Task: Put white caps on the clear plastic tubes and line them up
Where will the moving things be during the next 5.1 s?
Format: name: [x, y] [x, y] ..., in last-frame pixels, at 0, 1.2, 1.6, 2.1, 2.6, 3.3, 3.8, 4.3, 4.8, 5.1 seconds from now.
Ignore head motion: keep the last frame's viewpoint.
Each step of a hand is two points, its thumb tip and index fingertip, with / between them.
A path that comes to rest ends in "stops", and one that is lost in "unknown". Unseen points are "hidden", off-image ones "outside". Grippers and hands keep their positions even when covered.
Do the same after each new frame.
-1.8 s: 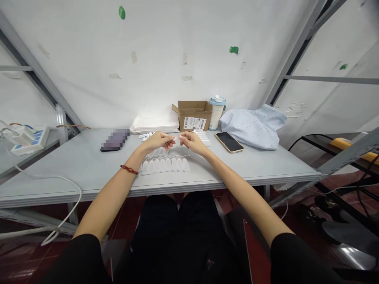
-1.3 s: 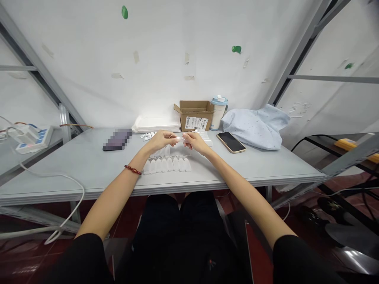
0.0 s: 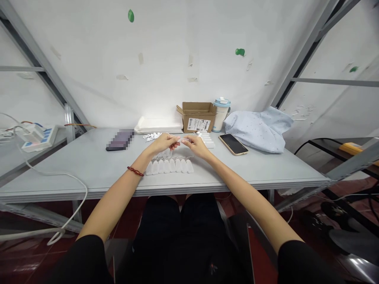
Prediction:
clear plastic tube: [184, 140] [204, 134] [203, 134] [203, 135] [203, 135] hidden hidden hidden hidden hidden
white cap: [179, 140] [199, 133] [198, 133] [198, 134] [198, 134] hidden hidden hidden hidden hidden
clear plastic tube: [189, 166] [189, 166] [189, 166] [189, 166] [193, 166] [188, 142] [181, 145] stops
white cap: hidden hidden hidden hidden [160, 135] [172, 137] [179, 139] [177, 139] stops
left hand: [183, 138]/[179, 147] [159, 140]/[165, 139] [156, 142]/[162, 140] [156, 142]/[161, 140] [161, 137]/[161, 135] [174, 138]/[174, 138] [178, 142]/[181, 140] stops
right hand: [181, 140]/[183, 144] [206, 136]/[202, 132] [202, 135]/[201, 134] [193, 162]/[189, 165] [191, 164]/[190, 167] [187, 145]/[186, 145] [183, 148]/[179, 148] stops

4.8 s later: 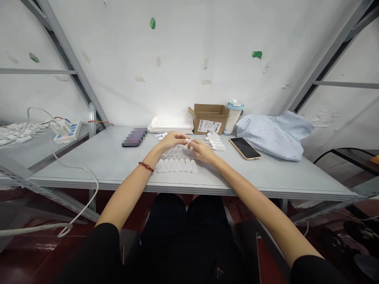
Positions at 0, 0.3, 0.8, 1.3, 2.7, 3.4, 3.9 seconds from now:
clear plastic tube: [189, 145] [188, 146] [191, 141] [191, 139] [192, 143] stops
left hand: [190, 142]/[190, 140] [189, 143]/[190, 140] [190, 141]/[190, 140] [188, 138]/[188, 136] [191, 141]/[190, 143] [192, 140]/[191, 141] [193, 139]/[189, 149]
right hand: [195, 149]/[187, 149] [196, 149]/[188, 151] [192, 146]/[189, 137] [193, 144]/[189, 139] [193, 144]/[193, 141] stops

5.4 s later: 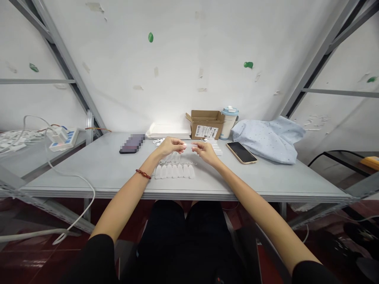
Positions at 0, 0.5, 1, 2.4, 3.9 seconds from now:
clear plastic tube: [190, 147] [189, 147] [190, 147] [192, 145] [212, 143]
white cap: [185, 146] [184, 146] [185, 146] [187, 143] [205, 142]
left hand: [188, 146]/[186, 147] [188, 142]/[184, 151] [189, 148]/[186, 149] [186, 141]/[184, 148] [167, 147]/[172, 146]
right hand: [192, 148]/[189, 146] [192, 147]/[188, 145] [192, 146]/[195, 151] [195, 141]/[196, 148] [180, 156]/[175, 158]

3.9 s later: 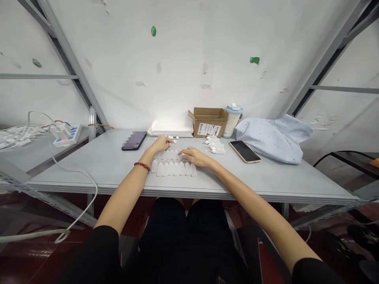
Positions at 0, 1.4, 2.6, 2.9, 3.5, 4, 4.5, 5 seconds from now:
clear plastic tube: [180, 155] [189, 149] [190, 145] stops
white cap: [171, 141] [184, 142] [185, 144] stops
left hand: [169, 145]/[174, 144] [186, 143]/[186, 141] [188, 140]/[186, 147] [188, 144]/[188, 144] [189, 145]/[187, 147] [189, 147]/[188, 145] [189, 142]/[187, 147] [191, 147]/[187, 148]
right hand: [182, 154]/[177, 156] [192, 153]/[189, 154] [194, 142]/[195, 143] [194, 141]/[196, 144] [195, 140]/[195, 144] [191, 144]/[194, 144] [191, 144]/[193, 145] [192, 141]/[196, 148]

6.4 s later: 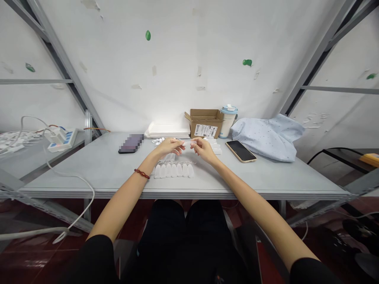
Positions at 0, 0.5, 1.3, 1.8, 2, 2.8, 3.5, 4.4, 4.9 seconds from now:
clear plastic tube: [188, 144] [188, 146] [190, 146] [190, 147] [189, 146] [191, 144] [197, 163] [210, 140] [210, 142]
white cap: [184, 144] [184, 146] [185, 145] [185, 146] [184, 145] [186, 143] [190, 165] [205, 139] [204, 140]
left hand: [187, 142]/[185, 148] [188, 144]/[185, 150] [189, 144]/[186, 150] [189, 147]/[185, 150] [188, 148]/[185, 149] [188, 149]/[184, 150] [184, 144]/[182, 144] [170, 146]/[175, 144] [170, 146]/[173, 146]
right hand: [190, 143]/[191, 143] [190, 143]/[190, 144] [191, 142]/[191, 145] [190, 142]/[194, 149] [190, 142]/[197, 150] [192, 138]/[198, 150] [194, 156]/[194, 155] [213, 138]/[214, 135] [193, 168]/[193, 166]

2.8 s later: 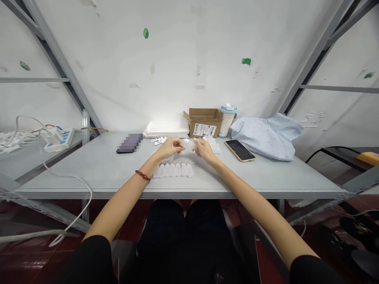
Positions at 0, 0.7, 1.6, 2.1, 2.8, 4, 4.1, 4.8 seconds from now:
clear plastic tube: [190, 144] [196, 162] [209, 139] [209, 141] [209, 141] hidden hidden hidden
white cap: [185, 142] [189, 165] [204, 138] [203, 140] [203, 140] hidden hidden hidden
clear plastic tube: [189, 170] [189, 170] [189, 170] [194, 174] [195, 170] [187, 149] stops
white cap: hidden hidden hidden [169, 143] [175, 141] [183, 145] stops
left hand: [187, 149]/[183, 149] [183, 143]/[181, 144] [169, 145]/[174, 144] [169, 146]/[172, 145] [178, 142]/[177, 140] [185, 144]/[182, 149] [185, 145]/[183, 150] [188, 148]/[184, 152]
right hand: [191, 138]/[197, 149] [193, 155]/[193, 154] [212, 137]/[213, 134] [192, 168]/[192, 166] [191, 172]/[191, 166] [186, 152]/[184, 149] stops

